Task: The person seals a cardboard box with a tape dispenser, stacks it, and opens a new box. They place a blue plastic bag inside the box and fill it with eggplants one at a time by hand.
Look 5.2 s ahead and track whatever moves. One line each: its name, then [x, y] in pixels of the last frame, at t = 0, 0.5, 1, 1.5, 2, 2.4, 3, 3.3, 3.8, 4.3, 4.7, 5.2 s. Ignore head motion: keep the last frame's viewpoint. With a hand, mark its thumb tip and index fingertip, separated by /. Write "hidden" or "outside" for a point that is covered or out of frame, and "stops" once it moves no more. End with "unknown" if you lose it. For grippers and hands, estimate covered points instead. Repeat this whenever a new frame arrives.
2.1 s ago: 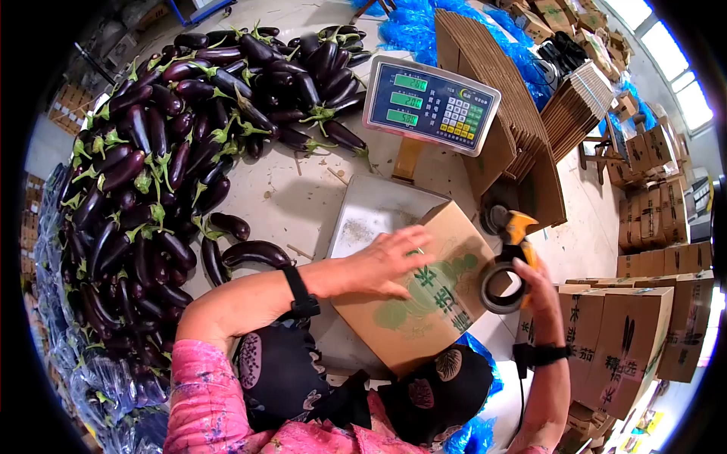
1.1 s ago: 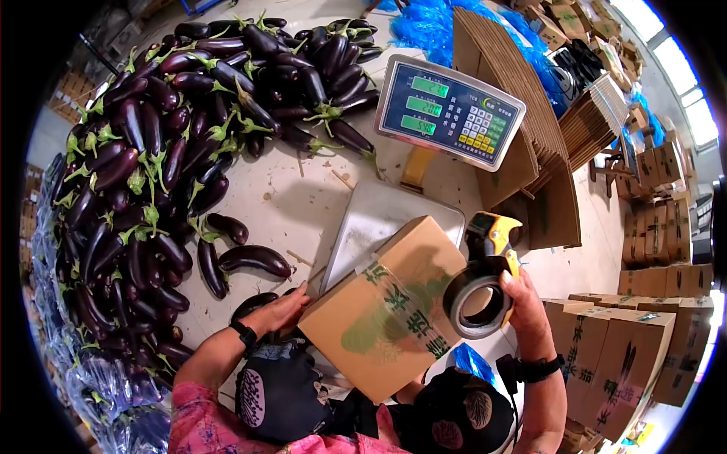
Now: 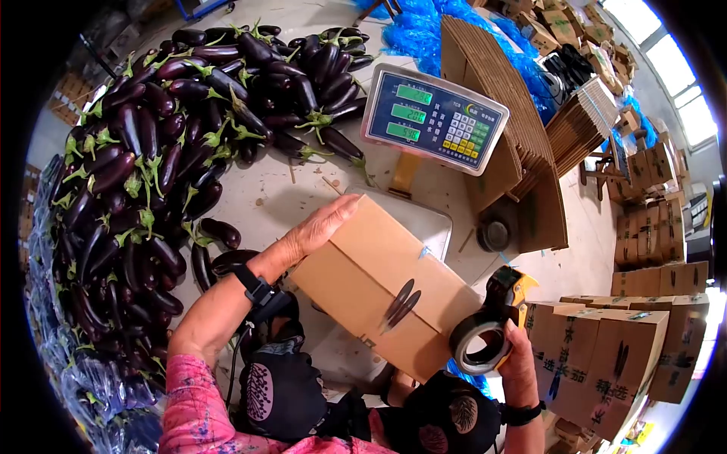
yellow tape dispenser: [495, 318] [482, 280] [444, 268] [412, 274] [432, 282] [441, 283] [441, 285] [442, 285] [456, 291] [445, 287] [414, 280] [492, 332]
left hand: [353, 206]/[362, 197] [350, 212]/[352, 190] [350, 217]/[375, 237] [336, 235]/[343, 245] [291, 215]/[296, 225] [257, 191]/[258, 199] [313, 220]/[312, 226] [335, 238]/[334, 237] [343, 215]/[341, 205] [346, 189]/[355, 180] [381, 222]/[375, 197] [385, 224]/[377, 200]
right hand: [510, 325]/[493, 307] [468, 319]/[490, 279] [410, 313]/[444, 263] [395, 311]/[419, 267] [401, 315]/[425, 269] [406, 315]/[435, 272] [405, 307]/[431, 270] [406, 304]/[426, 267] [411, 305]/[430, 266] [413, 306]/[435, 267] [411, 306]/[431, 269] [496, 355]/[519, 334]

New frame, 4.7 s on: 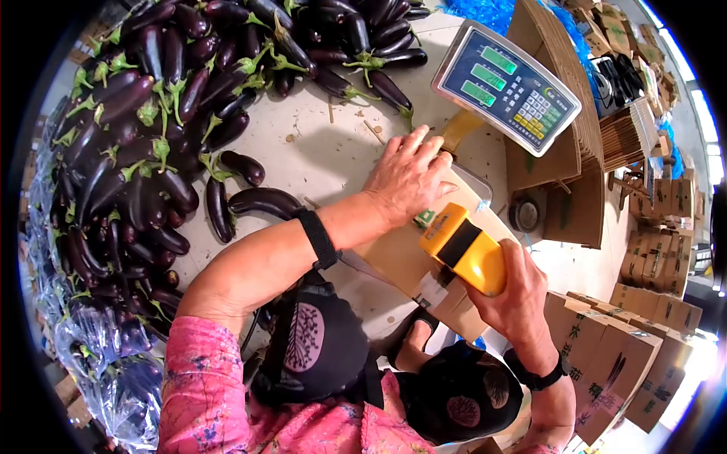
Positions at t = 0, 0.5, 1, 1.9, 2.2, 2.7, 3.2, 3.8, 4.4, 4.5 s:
printed cardboard box: [423, 247] [433, 246] [429, 246] [424, 241] [430, 240] [429, 241] [427, 239] [410, 232] [377, 230] [374, 231]
yellow tape dispenser: [463, 249] [515, 311] [496, 302] [478, 290] [477, 299] [483, 314] [472, 274] [496, 287] stops
left hand: [447, 183]/[445, 154] [451, 186]/[447, 158] [447, 194]/[457, 161] [518, 277]/[539, 251] [518, 278]/[539, 252] [518, 278]/[541, 253] [520, 280]/[540, 251] [468, 222]/[485, 188] [358, 159]/[368, 154] [337, 174]/[349, 175]
right hand: [470, 279]/[499, 245] [525, 339]/[550, 323] [503, 324]/[522, 311] [494, 309]/[513, 297] [490, 317]/[505, 310] [498, 334]/[510, 328] [488, 290]/[491, 282] [494, 256]/[475, 246] [463, 254]/[441, 249] [469, 257]/[446, 246]

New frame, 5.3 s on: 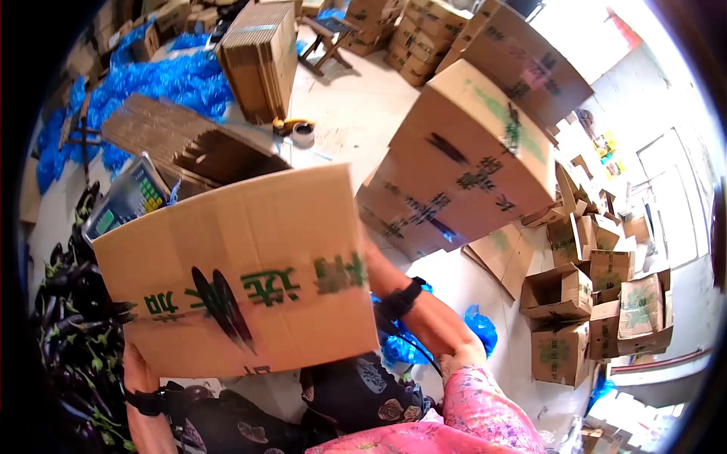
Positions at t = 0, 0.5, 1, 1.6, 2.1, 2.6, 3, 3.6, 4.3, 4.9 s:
printed cardboard box: [241, 278] [500, 100] [503, 116] [559, 107] [517, 82] [514, 91] [515, 95] [521, 71] stops
left hand: [134, 332]/[146, 313] [421, 35]/[397, 38] [482, 118]/[455, 84] [652, 43]/outside [520, 60]/[518, 13] [502, 85]/[470, 48] [488, 99]/[457, 50] [393, 225]/[356, 208] [428, 205]/[386, 201] [435, 188]/[397, 186]
right hand: [339, 197]/[307, 190] [620, 173]/[601, 157] [571, 174]/[555, 160] [613, 215]/[593, 205] [614, 170]/[610, 170] [563, 168]/[581, 154] [542, 180]/[567, 167] [448, 234]/[457, 223] [453, 220]/[449, 214] [457, 206]/[456, 202]

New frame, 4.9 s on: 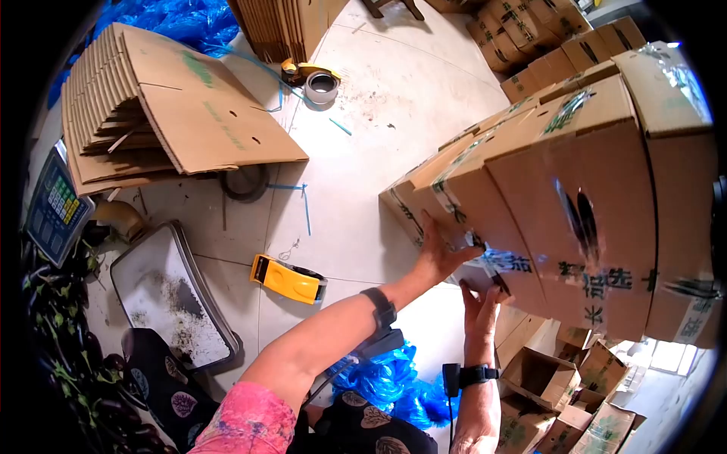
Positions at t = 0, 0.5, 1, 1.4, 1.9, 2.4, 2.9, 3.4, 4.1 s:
cardboard box marked 5+: [210, 108] [210, 108] [210, 108] [280, 142] [217, 77] [80, 399] [118, 364] [133, 357] [128, 355]
left hand: [476, 253]/[425, 215] [460, 227]/[435, 205] [242, 328]/[246, 314] [202, 371]/[204, 353] [172, 438]/[164, 422] unknown
right hand: [492, 287]/[494, 272] [512, 256]/[508, 245] [185, 199]/[230, 115] [300, 234]/[296, 201] [203, 446]/[224, 366] unknown

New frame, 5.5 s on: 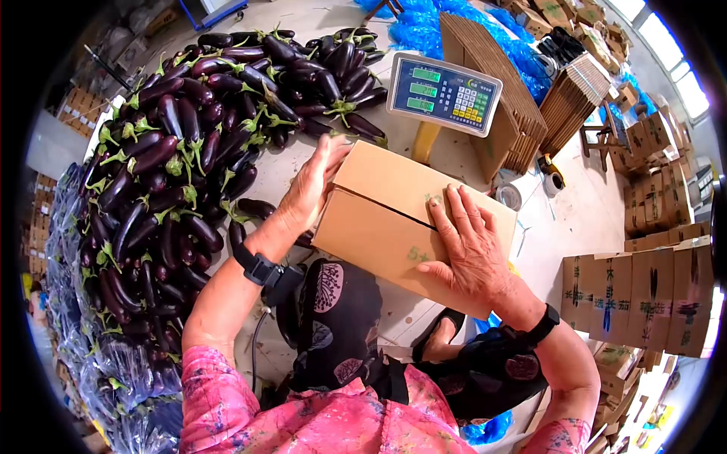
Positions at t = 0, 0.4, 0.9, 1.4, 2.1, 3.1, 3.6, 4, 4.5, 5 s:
yellow tape dispenser: [505, 273] [505, 273] [505, 273] [491, 259] [560, 203] [460, 200] [405, 190] [424, 200] [407, 206] [400, 204]
cardboard box marked 5+: [411, 225] [413, 228] [419, 232] [417, 245] [411, 231] [391, 228] stops
left hand: [323, 136]/[345, 140] [377, 151]/[379, 149] [379, 152]/[380, 150] [386, 152]/[382, 155] [380, 153]/[380, 149] [379, 171]/[401, 178] [358, 163]/[361, 176] [277, 160]/[281, 168] [302, 172]/[306, 179] [349, 198]/[351, 199]
right hand: [419, 268]/[439, 203] [416, 268]/[429, 208] [541, 204]/[543, 190] [487, 274]/[503, 265] [537, 248]/[543, 205] [446, 244]/[468, 200] [412, 241]/[437, 177] [441, 247]/[463, 193] [429, 246]/[448, 193] [429, 243]/[443, 193]

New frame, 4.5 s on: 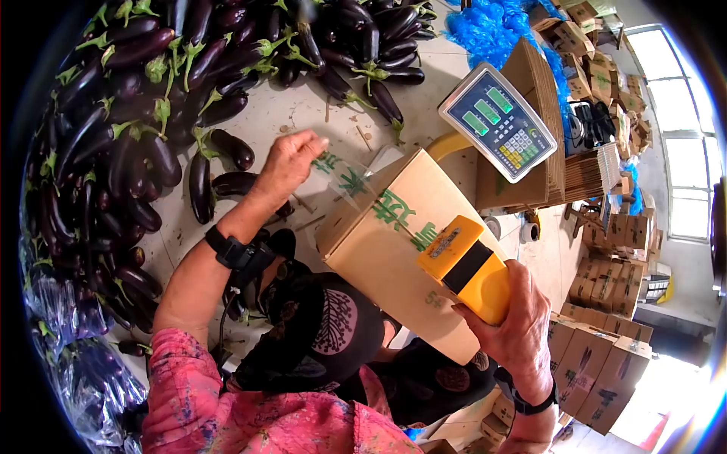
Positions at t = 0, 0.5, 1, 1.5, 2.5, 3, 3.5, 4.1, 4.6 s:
yellow tape dispenser: [467, 270] [470, 270] [474, 269] [468, 267] [508, 334] [484, 325] [476, 327] [455, 300] [520, 306]
cardboard box marked 5+: [407, 252] [407, 252] [407, 252] [408, 257] [461, 289] [477, 297] [480, 302] [485, 297] [492, 294]
left hand: [324, 144]/[324, 154] [362, 193]/[361, 192] [359, 176]/[362, 172] [402, 142]/[401, 136] [448, 197]/[450, 168] [455, 197]/[458, 172] [459, 197]/[460, 174] [459, 197]/[461, 173] [463, 193]/[456, 168]
right hand: [460, 308]/[503, 266] [459, 304]/[496, 263] [457, 301]/[496, 262] [460, 304]/[497, 268] [509, 357]/[535, 337] [480, 340]/[500, 323] [485, 345]/[497, 334] [458, 299]/[460, 299] [512, 278]/[504, 255]

